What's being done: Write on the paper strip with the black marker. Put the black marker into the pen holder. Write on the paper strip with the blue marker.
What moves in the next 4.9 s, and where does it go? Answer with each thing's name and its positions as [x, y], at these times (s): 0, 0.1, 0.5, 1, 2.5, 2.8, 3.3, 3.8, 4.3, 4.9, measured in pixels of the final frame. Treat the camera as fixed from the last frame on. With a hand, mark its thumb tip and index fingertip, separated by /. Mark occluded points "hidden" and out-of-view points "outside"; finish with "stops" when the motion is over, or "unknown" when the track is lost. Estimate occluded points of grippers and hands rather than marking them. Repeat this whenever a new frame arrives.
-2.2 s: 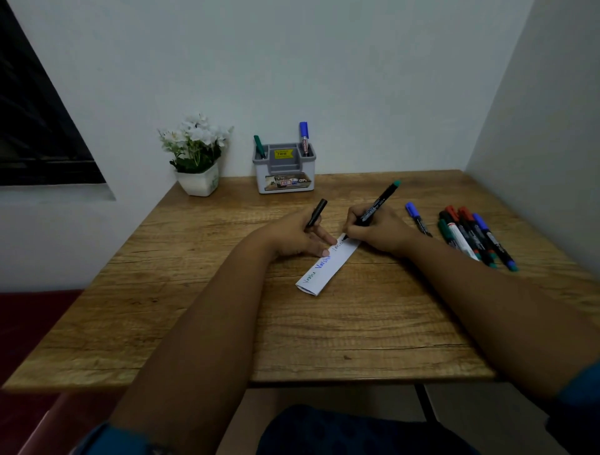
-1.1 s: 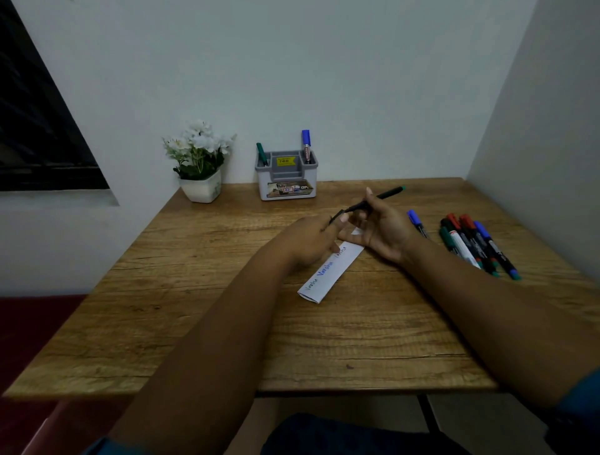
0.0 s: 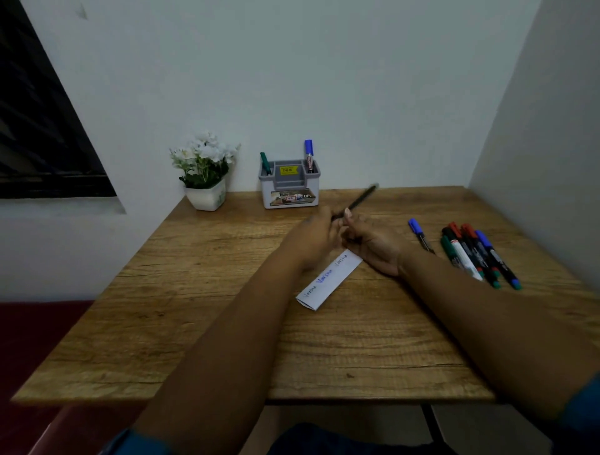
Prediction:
black marker: [357, 202] [335, 191] [250, 152] [265, 155] [265, 163] stops
blue marker: [422, 236] [422, 236] [422, 236] [422, 236] [379, 211] [375, 216] [379, 222] [390, 211] [392, 216] [390, 220]
slim black marker cap: [337, 216] [319, 204] [230, 144] hidden [263, 157] stops
blue marker cap: [414, 225] [414, 225] [414, 225] [414, 225] [357, 233] [355, 237] [360, 237] [332, 234] stops
left hand: [342, 218]/[336, 220] [326, 205]/[319, 200] [238, 145]/[236, 147] [262, 164]/[254, 149] [353, 263]/[352, 207] [362, 261]/[353, 224] [368, 262]/[355, 236] [348, 264]/[343, 241] [349, 265]/[344, 243] [347, 264]/[340, 245]
right hand: [342, 212]/[335, 228] [336, 213]/[342, 228] [326, 224]/[336, 232] [327, 224]/[337, 233] [357, 222]/[353, 235] [353, 227]/[348, 231] [371, 209]/[365, 225] [358, 217]/[365, 221] [362, 241]/[356, 242] [359, 244]/[358, 246]

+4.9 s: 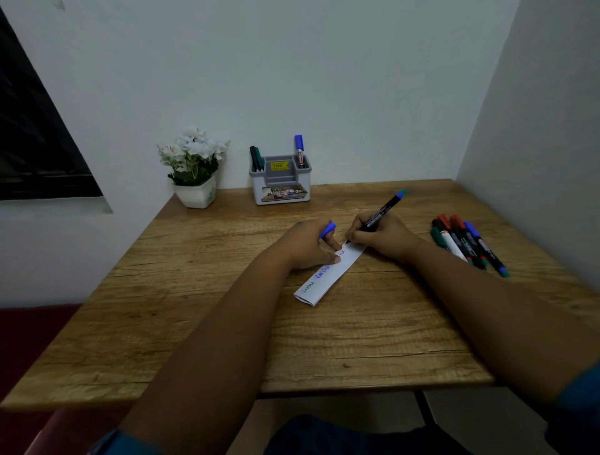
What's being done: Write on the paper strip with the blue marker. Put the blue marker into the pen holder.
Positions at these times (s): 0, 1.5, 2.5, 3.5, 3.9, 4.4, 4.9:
blue marker: [382, 212] [383, 212] [383, 210] [357, 216] [352, 218] [263, 166] [264, 159]
blue marker cap: [327, 230] [331, 232] [332, 232] [328, 233] [329, 237] [251, 175] [260, 147]
left hand: [340, 258]/[332, 239] [340, 257]/[337, 239] [339, 259]/[336, 242] [340, 259]/[342, 232] [341, 258]/[344, 227] [255, 178]/[249, 170] [267, 159]/[258, 155]
right hand: [351, 238]/[350, 239] [355, 237]/[354, 240] [356, 231]/[357, 236] [336, 222]/[337, 228] [326, 229]/[327, 235] [338, 211]/[347, 216] [337, 215]/[344, 217]

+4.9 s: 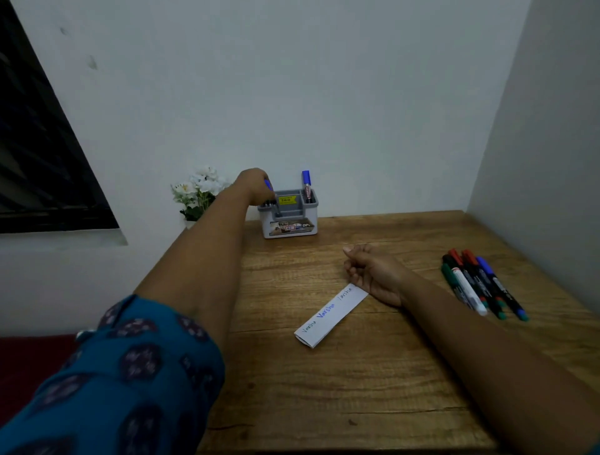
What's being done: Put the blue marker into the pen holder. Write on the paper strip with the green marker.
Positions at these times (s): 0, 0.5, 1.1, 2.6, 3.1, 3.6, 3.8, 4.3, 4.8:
green marker: [455, 284] [455, 284] [465, 293] [417, 263] [407, 243] [411, 262] stops
white paper strip: [331, 314] [331, 314] [354, 308] [358, 324] [363, 337] stops
green marker cap: [448, 274] [448, 274] [452, 276] [354, 260] [357, 259] [360, 260] [360, 260] [359, 260] [363, 261]
left hand: [274, 195]/[266, 191] [337, 236]/[335, 237] [345, 284]/[352, 283] [368, 289]/[349, 270] [360, 285]/[357, 276] stops
right hand: [343, 251]/[350, 253] [351, 261]/[359, 257] [453, 266]/[461, 254] [408, 243]/[392, 237] [383, 262]/[383, 264] [384, 275]/[377, 277] stops

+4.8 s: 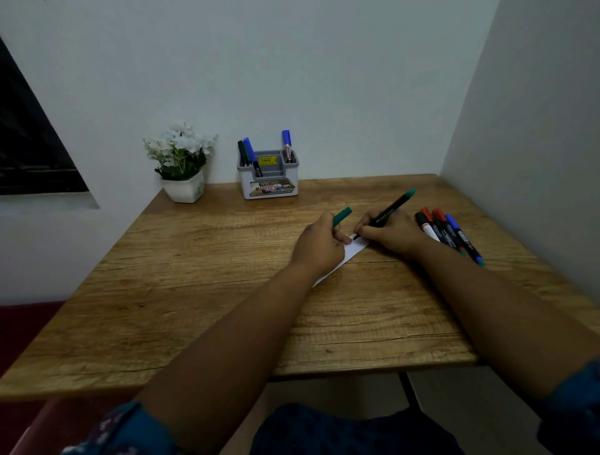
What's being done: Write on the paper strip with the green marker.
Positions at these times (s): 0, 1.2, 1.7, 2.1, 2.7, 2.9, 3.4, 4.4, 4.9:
green marker: [388, 211] [392, 208] [391, 209] [396, 207] [401, 202] [396, 189] [397, 190] [374, 203] [372, 206]
left hand: [335, 241]/[340, 231] [338, 241]/[345, 229] [337, 242]/[345, 233] [338, 242]/[345, 234] [336, 243]/[343, 236] [348, 235]/[338, 235] [344, 210]/[342, 230] [349, 216]/[342, 229] [347, 218]/[338, 229]
right hand: [361, 229]/[357, 231] [364, 226]/[362, 229] [364, 225]/[360, 228] [366, 224]/[364, 227] [371, 218]/[369, 223] [371, 198]/[375, 204] [386, 183]/[374, 196] [357, 201]/[357, 208] [354, 206]/[354, 210]

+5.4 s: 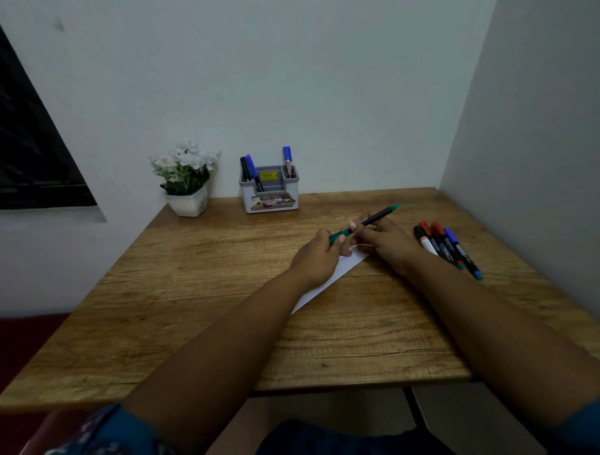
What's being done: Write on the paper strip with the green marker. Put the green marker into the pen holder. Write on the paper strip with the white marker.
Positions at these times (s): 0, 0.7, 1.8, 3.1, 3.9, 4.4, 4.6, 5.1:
green marker: [367, 222] [338, 203] hidden [283, 165] stops
white marker: [426, 242] [426, 242] [426, 242] hidden [373, 238] hidden hidden hidden
white paper strip: [328, 281] [328, 281] [328, 281] [330, 285] [328, 287] [323, 294] stops
green marker cap: [339, 235] [322, 222] hidden [282, 160] stops
wide black marker cap: [419, 232] [419, 232] [419, 232] hidden [360, 229] hidden hidden hidden
left hand: [343, 234]/[332, 246] [320, 225]/[323, 230] [278, 157]/[276, 136] [327, 256]/[342, 255] [325, 261]/[345, 230] [341, 257]/[334, 259] stops
right hand: [349, 221]/[348, 226] [336, 218]/[330, 215] [334, 226]/[331, 224] [423, 237]/[416, 240] [373, 234]/[373, 232] [339, 246]/[338, 248] [339, 245]/[337, 247] [342, 248]/[357, 263]

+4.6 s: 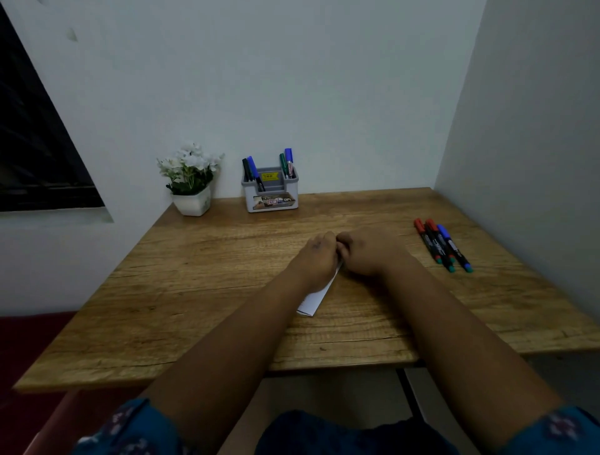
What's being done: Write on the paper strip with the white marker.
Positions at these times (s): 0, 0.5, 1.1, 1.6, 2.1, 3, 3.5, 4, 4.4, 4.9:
white marker: hidden hidden hidden [352, 223] [304, 241] [339, 264] [340, 258] [340, 257] [346, 247] [344, 257]
white paper strip: [322, 286] [322, 286] [322, 286] [323, 272] [321, 273] [317, 269] stops
wide black marker cap: hidden hidden hidden [310, 248] [297, 251] [298, 256] stops
left hand: [338, 253]/[333, 254] [339, 254]/[332, 254] [338, 249]/[331, 246] [328, 270]/[327, 258] [308, 286]/[314, 254] [303, 296]/[311, 262] [303, 298]/[313, 261] [304, 297]/[313, 260] [306, 295]/[313, 262] [308, 294]/[313, 259]
right hand: [336, 241]/[335, 242] [340, 243]/[353, 257] [334, 246]/[334, 242] [352, 227]/[338, 218] [306, 259]/[303, 264] [315, 292]/[312, 291] [317, 285]/[312, 285] [316, 285]/[313, 285] [320, 272]/[316, 271] [319, 281]/[318, 280]

